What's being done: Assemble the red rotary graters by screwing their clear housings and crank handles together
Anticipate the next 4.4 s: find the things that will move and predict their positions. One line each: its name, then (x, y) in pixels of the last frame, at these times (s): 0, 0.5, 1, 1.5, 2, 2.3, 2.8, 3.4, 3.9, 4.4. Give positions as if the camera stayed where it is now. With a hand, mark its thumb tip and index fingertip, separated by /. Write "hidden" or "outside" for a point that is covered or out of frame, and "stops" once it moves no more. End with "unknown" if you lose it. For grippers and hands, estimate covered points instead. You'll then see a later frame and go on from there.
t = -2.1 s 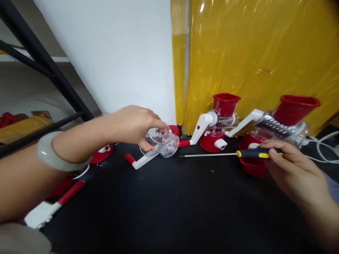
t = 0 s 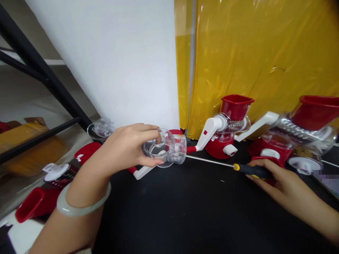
clear plastic grater housing: (167, 147) (168, 131) (191, 124) (224, 113) (230, 109) (234, 109) (239, 109) (241, 109) (245, 111) (226, 114)
black and yellow screwdriver: (235, 167) (225, 169) (220, 171) (220, 171) (220, 171) (221, 172) (221, 173) (224, 174) (221, 175) (235, 192)
left hand: (163, 159)/(155, 147) (164, 145)/(156, 125) unknown
right hand: (248, 177)/(246, 168) (241, 184)/(233, 173) (222, 187)/(224, 179) (231, 187)/(221, 180) (227, 189)/(221, 181) (225, 190)/(217, 175) (221, 187)/(216, 178) (221, 187)/(219, 169) (214, 185)/(213, 177) (224, 152)/(237, 102)

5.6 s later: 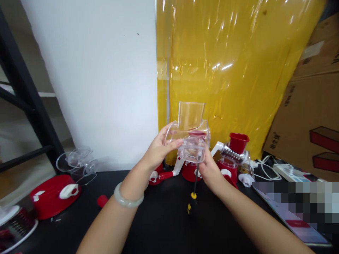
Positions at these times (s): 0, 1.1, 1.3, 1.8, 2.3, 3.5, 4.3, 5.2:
clear plastic grater housing: (190, 132) (186, 132) (174, 123) (178, 125) (182, 129) (185, 132) stops
left hand: (184, 140)/(177, 125) (178, 138)/(170, 125) (168, 133)/(157, 118) (173, 132)/(163, 122) (176, 136)/(165, 126) (178, 140)/(168, 126) stops
right hand: (200, 165)/(192, 143) (186, 209)/(186, 203) (186, 208)/(186, 202) (185, 206)/(187, 202) (184, 205)/(187, 203) (186, 200)/(181, 196) (186, 202)/(181, 189) (185, 209)/(180, 185)

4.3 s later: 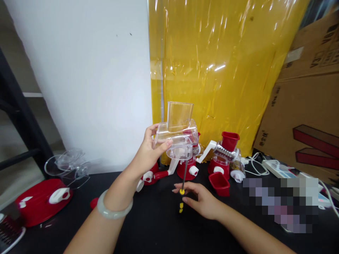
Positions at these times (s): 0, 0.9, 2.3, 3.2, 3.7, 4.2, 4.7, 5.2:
black and yellow screwdriver: (182, 189) (183, 189) (183, 189) (183, 190) (184, 191) (185, 193) (185, 195) (185, 197)
right hand: (180, 200)/(175, 188) (179, 207)/(175, 184) (178, 213)/(177, 179) (180, 211)/(176, 179) (181, 208)/(177, 179) (181, 210)/(175, 182) (178, 217)/(176, 185) (181, 221)/(176, 186)

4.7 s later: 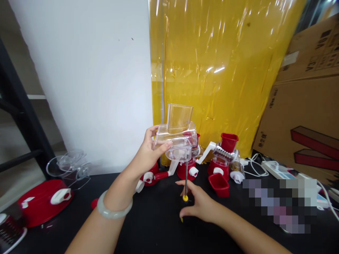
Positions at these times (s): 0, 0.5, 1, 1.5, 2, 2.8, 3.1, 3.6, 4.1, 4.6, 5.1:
clear plastic grater housing: (177, 134) (178, 134) (178, 134) (178, 135) (177, 132) (167, 126) (170, 130) (173, 131) (176, 133) stops
left hand: (172, 141)/(162, 128) (172, 141)/(163, 128) (171, 141)/(163, 128) (172, 141)/(163, 129) (171, 140)/(161, 128) (160, 130)/(150, 125) (165, 134)/(155, 128) (168, 137)/(156, 128) (170, 139)/(158, 129) stops
right hand: (179, 217)/(176, 185) (181, 221)/(176, 186) (182, 223)/(175, 188) (183, 219)/(175, 187) (180, 216)/(176, 204) (178, 214)/(176, 204) (178, 213)/(176, 204) (178, 212)/(176, 204) (178, 210)/(176, 202) (180, 203)/(174, 194) (185, 207)/(176, 186)

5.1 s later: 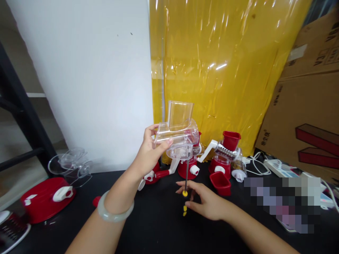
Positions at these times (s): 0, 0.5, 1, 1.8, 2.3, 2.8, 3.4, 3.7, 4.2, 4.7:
right hand: (186, 205)/(176, 185) (183, 205)/(177, 182) (182, 203)/(178, 179) stops

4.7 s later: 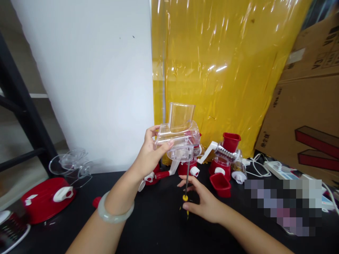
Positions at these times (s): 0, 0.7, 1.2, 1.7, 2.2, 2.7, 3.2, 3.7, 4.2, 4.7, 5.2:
clear plastic grater housing: (180, 133) (180, 134) (180, 133) (180, 134) (159, 120) (167, 126) (172, 128) (176, 131) stops
left hand: (172, 140)/(162, 128) (173, 140)/(162, 128) (172, 140)/(162, 128) (173, 140)/(162, 128) (154, 129)/(142, 120) (161, 132)/(148, 123) (167, 135)/(154, 125) (171, 138)/(158, 127) stops
right hand: (182, 207)/(180, 178) (180, 207)/(180, 180) (180, 215)/(178, 183) (179, 215)/(178, 185) (180, 210)/(178, 203) (179, 207)/(177, 202) (180, 206)/(177, 202) (180, 205)/(178, 201) (180, 202)/(178, 200) (180, 201)/(177, 198) (183, 200)/(177, 198)

